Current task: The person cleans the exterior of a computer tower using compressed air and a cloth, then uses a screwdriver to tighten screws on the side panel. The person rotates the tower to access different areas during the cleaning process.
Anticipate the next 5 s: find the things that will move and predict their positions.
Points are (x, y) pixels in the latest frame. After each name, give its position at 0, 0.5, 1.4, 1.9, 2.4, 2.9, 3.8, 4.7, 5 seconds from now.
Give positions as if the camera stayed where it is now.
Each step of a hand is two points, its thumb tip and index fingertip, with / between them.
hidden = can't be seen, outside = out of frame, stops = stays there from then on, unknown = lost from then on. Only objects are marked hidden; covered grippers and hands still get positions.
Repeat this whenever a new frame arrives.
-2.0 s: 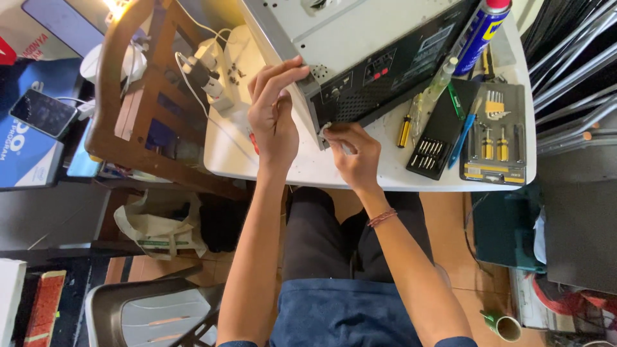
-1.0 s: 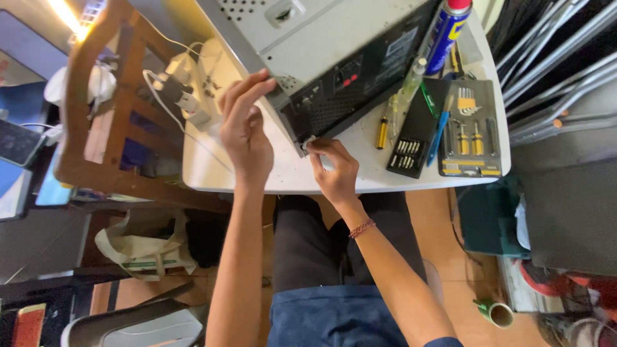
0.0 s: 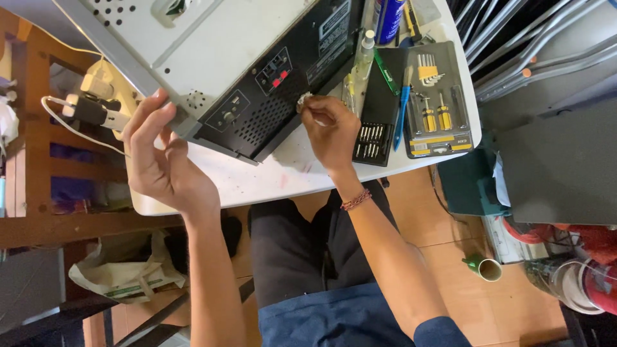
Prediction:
gray metal tower case with black rear panel: (231, 58) (228, 37) (220, 41) (219, 37) (211, 17) (211, 11) (206, 1) outside outside
small crumpled white wipe: (304, 100) (297, 101) (278, 117) (308, 99) (346, 62) (351, 40) (335, 9) outside (306, 29)
left hand: (176, 140)/(169, 107) (171, 143)/(168, 112) (177, 146)/(169, 117) (177, 144)/(169, 115) (174, 143)/(168, 112) (176, 143)/(171, 112) (173, 134)/(171, 110) (181, 136)/(181, 103) (184, 138)/(185, 102)
right hand: (304, 109)/(308, 103) (299, 112)/(300, 106) (281, 130)/(280, 121) (310, 106)/(314, 100) (349, 67)/(352, 60) (350, 50)/(355, 40) (337, 18)/(338, 13) outside (304, 46)/(306, 37)

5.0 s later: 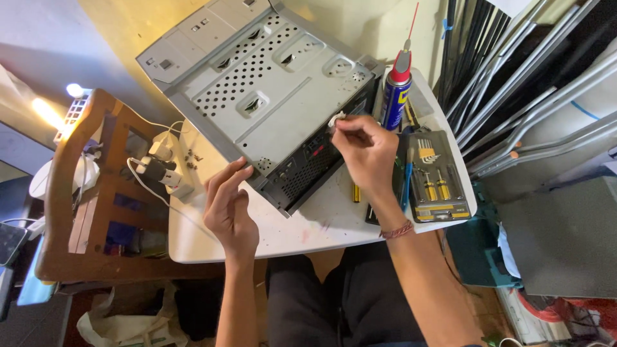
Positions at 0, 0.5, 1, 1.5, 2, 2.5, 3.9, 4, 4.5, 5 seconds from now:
gray metal tower case with black rear panel: (265, 101) (266, 102) (265, 103) (273, 105) (263, 113) (241, 129) (244, 168) (241, 174) (237, 172) (243, 148)
small crumpled white wipe: (335, 120) (317, 142) (342, 130) (426, 170) (412, 169) stops
left hand: (241, 196)/(249, 170) (244, 199)/(251, 172) (244, 199)/(250, 173) (239, 196)/(247, 177) (255, 199)/(229, 179) (214, 205)/(178, 188) (198, 248)/(196, 232) (190, 252)/(189, 235) (181, 253)/(189, 240) (197, 237)/(203, 234)
right hand: (336, 132)/(337, 127) (321, 152)/(319, 145) (339, 142)/(343, 136) (430, 173)/(435, 169) (350, 147)/(377, 115) (323, 156)/(346, 139) (344, 192)/(348, 199) (345, 198)/(348, 205) (344, 197)/(354, 216) (338, 195)/(344, 200)

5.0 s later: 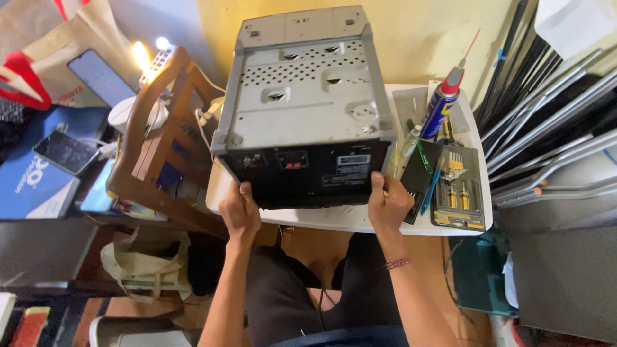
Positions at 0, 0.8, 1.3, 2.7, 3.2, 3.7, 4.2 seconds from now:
gray metal tower case with black rear panel: (304, 111) (333, 97) (352, 92) (341, 92) (348, 83) stops
screwdriver with clear and pale yellow handle: (407, 155) (407, 155) (407, 155) (402, 141) (417, 156) (422, 135) (424, 132)
left hand: (245, 181)/(249, 181) (265, 176)/(246, 169) (373, 167)/(374, 158) (382, 141)/(376, 121) (375, 140)/(377, 117) (387, 152)/(378, 117) (387, 156)/(378, 119)
right hand: (376, 173)/(379, 181) (366, 175)/(383, 157) (391, 176)/(395, 165) (408, 158)/(406, 148) (441, 150)/(425, 151) (431, 140)/(428, 128) (431, 138)/(427, 126)

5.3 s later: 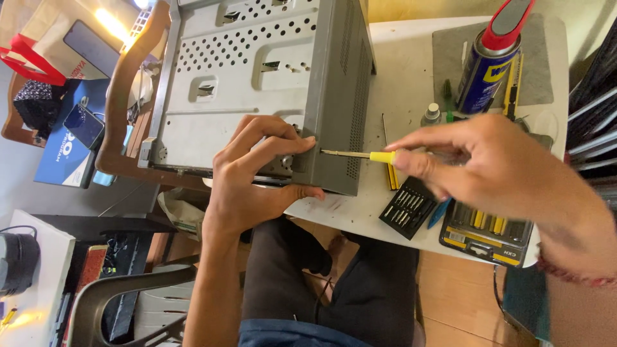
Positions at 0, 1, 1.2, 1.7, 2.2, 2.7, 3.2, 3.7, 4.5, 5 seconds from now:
gray metal tower case with black rear panel: (262, 89) (261, 86) (257, 86) (262, 85) (258, 87) (252, 86) (262, 93) (272, 96) (265, 110) (264, 106)
screwdriver with clear and pale yellow handle: (388, 157) (394, 164) (377, 161) (391, 163) (379, 168) (388, 184) (369, 229) (320, 249) (302, 249) (275, 239)
left hand: (325, 196)/(309, 144) (322, 198)/(310, 147) (320, 198)/(309, 149) (324, 199)/(312, 148) (326, 200)/(312, 150) (328, 165)/(301, 131) (313, 197)/(296, 158) (281, 201)/(282, 158) (312, 150)/(321, 85) (307, 154)/(316, 85)
right hand: (397, 163)/(392, 149) (389, 178)/(385, 160) (397, 182)/(381, 150) (379, 181)/(374, 158) (403, 182)/(387, 155) (387, 191)/(380, 164) (372, 230)/(373, 196) (351, 243)/(335, 213) (342, 228)/(326, 213) (337, 247)/(315, 216)

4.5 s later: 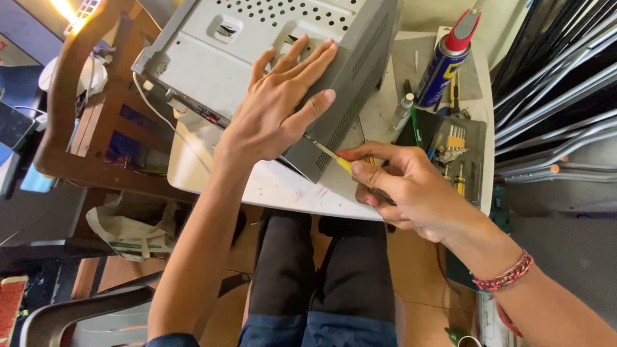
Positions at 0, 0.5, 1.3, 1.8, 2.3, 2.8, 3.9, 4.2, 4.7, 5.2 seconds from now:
gray metal tower case with black rear panel: (278, 63) (277, 59) (272, 59) (302, 49) (309, 55) (287, 52) (293, 54) (298, 60) (291, 59) (292, 56)
screwdriver with clear and pale yellow handle: (345, 164) (323, 153) (344, 164) (446, 133) (451, 149) (456, 165) stops
screwdriver with yellow and black handle: (372, 161) (372, 161) (372, 161) (372, 161) (372, 161) (377, 144) (358, 208) (363, 207) (370, 193) (375, 196)
left hand: (333, 91)/(329, 44) (328, 96)/(325, 43) (322, 91)/(326, 41) (327, 88)/(325, 49) (336, 88)/(322, 52) (316, 117)/(322, 58) (311, 103)/(323, 51) (312, 95)/(323, 55) (311, 93)/(319, 55) (317, 95)/(324, 57)
right hand: (356, 165)/(334, 160) (348, 187)/(330, 158) (343, 175)/(332, 158) (431, 159)/(438, 134) (420, 162)/(438, 140) (369, 152)/(377, 144) (343, 190)/(335, 165) (340, 190)/(333, 165) (348, 179)/(337, 160) (366, 164)/(341, 160)

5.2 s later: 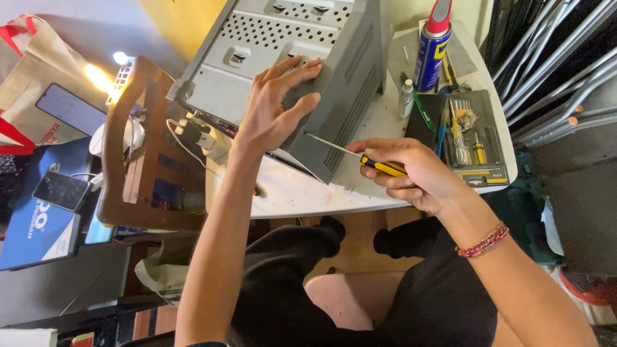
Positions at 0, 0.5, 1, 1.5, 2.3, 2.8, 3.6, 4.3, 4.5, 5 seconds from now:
screwdriver with yellow and black handle: (383, 167) (382, 167) (371, 166) (379, 172) (372, 172) (376, 168) (346, 158) (374, 166) (369, 170) (367, 182)
right hand: (371, 149)/(349, 152) (370, 147)/(351, 151) (362, 150)/(347, 155) (365, 150)/(353, 156) (356, 154)/(343, 157) (349, 170)/(345, 155) (343, 172)/(338, 156) (344, 171)/(342, 152) (344, 171)/(342, 152) (348, 178)/(336, 161)

